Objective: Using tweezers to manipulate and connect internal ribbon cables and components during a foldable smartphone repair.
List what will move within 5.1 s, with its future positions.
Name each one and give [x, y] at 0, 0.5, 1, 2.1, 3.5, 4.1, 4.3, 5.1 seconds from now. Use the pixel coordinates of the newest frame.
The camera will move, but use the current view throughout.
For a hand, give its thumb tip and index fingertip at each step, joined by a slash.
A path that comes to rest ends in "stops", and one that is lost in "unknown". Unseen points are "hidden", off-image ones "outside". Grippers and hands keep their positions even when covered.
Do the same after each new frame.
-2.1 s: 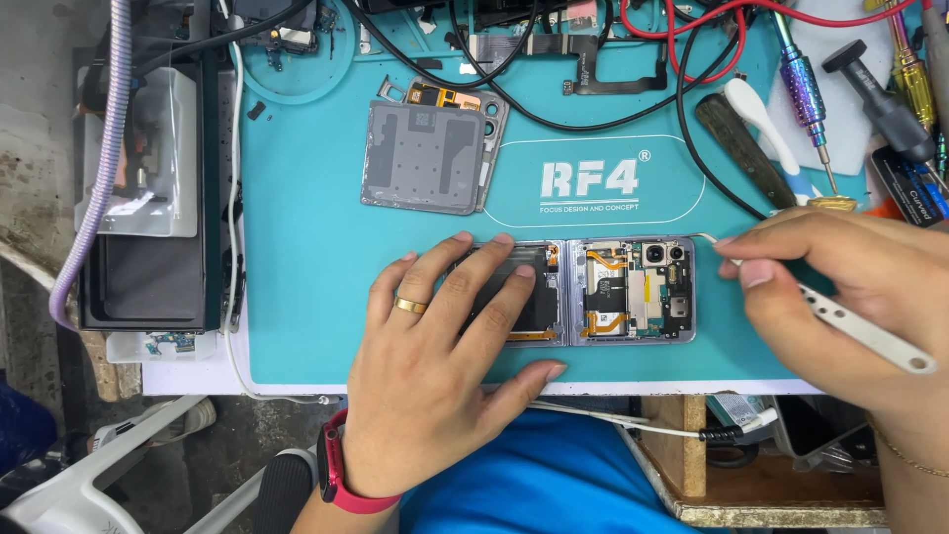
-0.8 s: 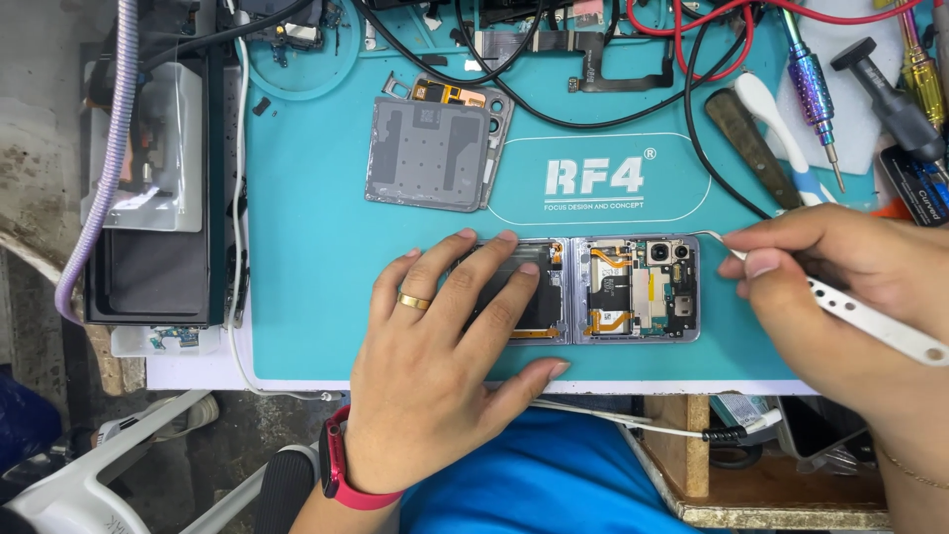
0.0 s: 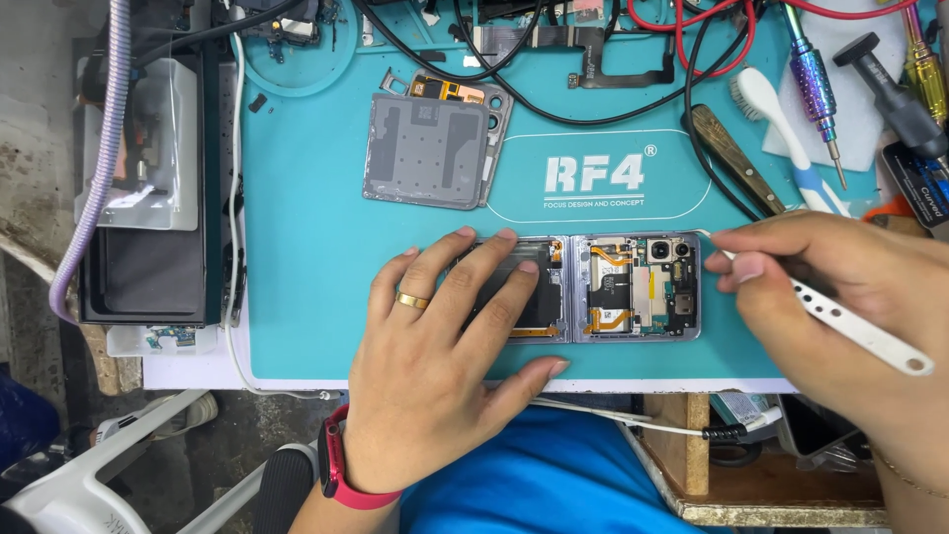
curved metal tweezers: [816, 303] [816, 304] [833, 292] [839, 295] [822, 303] [825, 294] [822, 291] [820, 226]
right hand: [737, 256]/[716, 234] [741, 252]/[718, 237] [741, 249]/[728, 226] [763, 264]/[765, 248] [746, 284]/[731, 268] [764, 276]/[755, 259] [755, 277]/[749, 266] [782, 232]/[748, 226]

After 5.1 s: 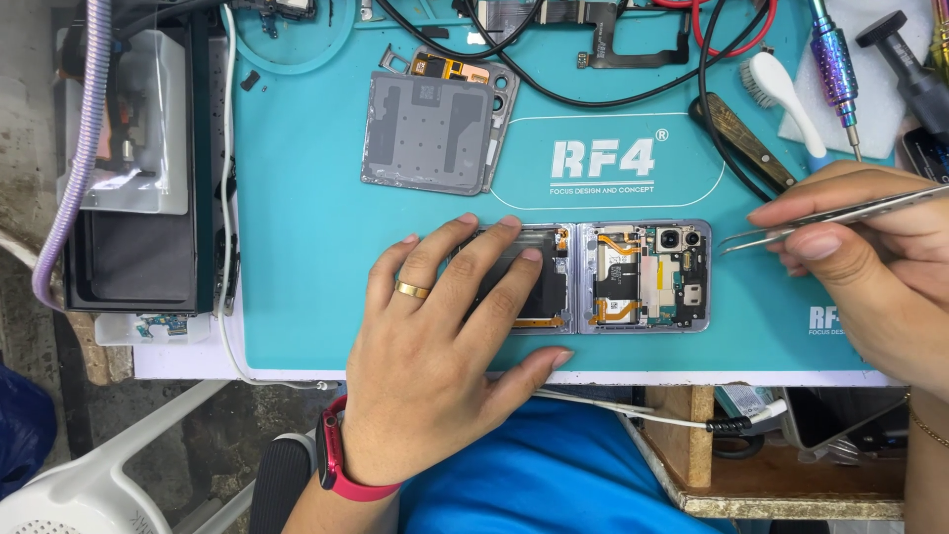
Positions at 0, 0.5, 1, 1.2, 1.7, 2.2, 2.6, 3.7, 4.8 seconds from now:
curved metal tweezers: [836, 217] [834, 218] [836, 223] [832, 225] [832, 225] [830, 233] [831, 230] [833, 237] [833, 226]
right hand: [797, 222]/[760, 217] [776, 226]/[753, 218] [787, 230]/[764, 228] [775, 235]/[753, 224] [773, 235]/[753, 225] [768, 245]/[748, 236] [769, 240]/[748, 236] [764, 247]/[742, 239] [778, 225]/[760, 224]

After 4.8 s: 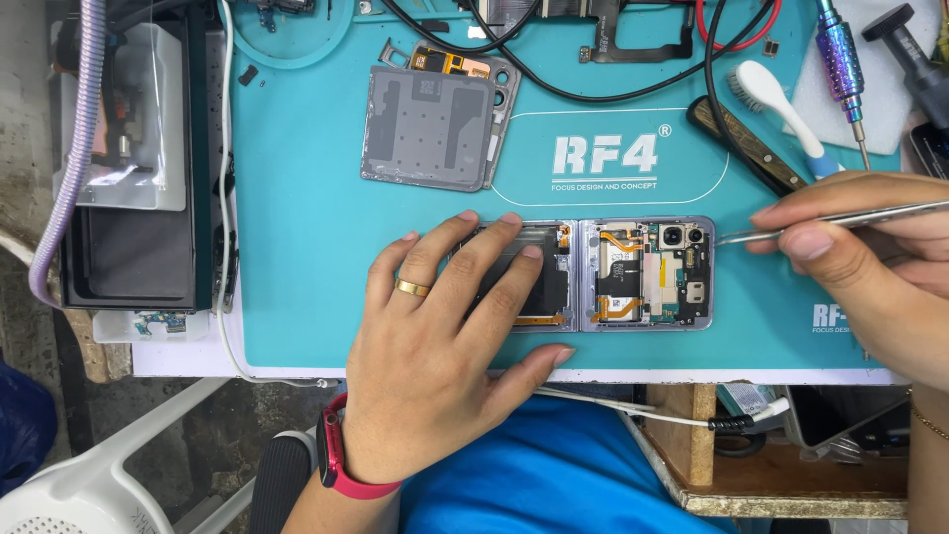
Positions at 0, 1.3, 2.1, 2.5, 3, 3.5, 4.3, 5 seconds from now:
curved metal tweezers: [836, 221] [835, 237] stops
right hand: [781, 221]/[762, 219] [765, 259]/[745, 255] [761, 261]/[743, 268] [764, 256]/[744, 261] [762, 256]/[743, 265] [766, 254]/[746, 262] stops

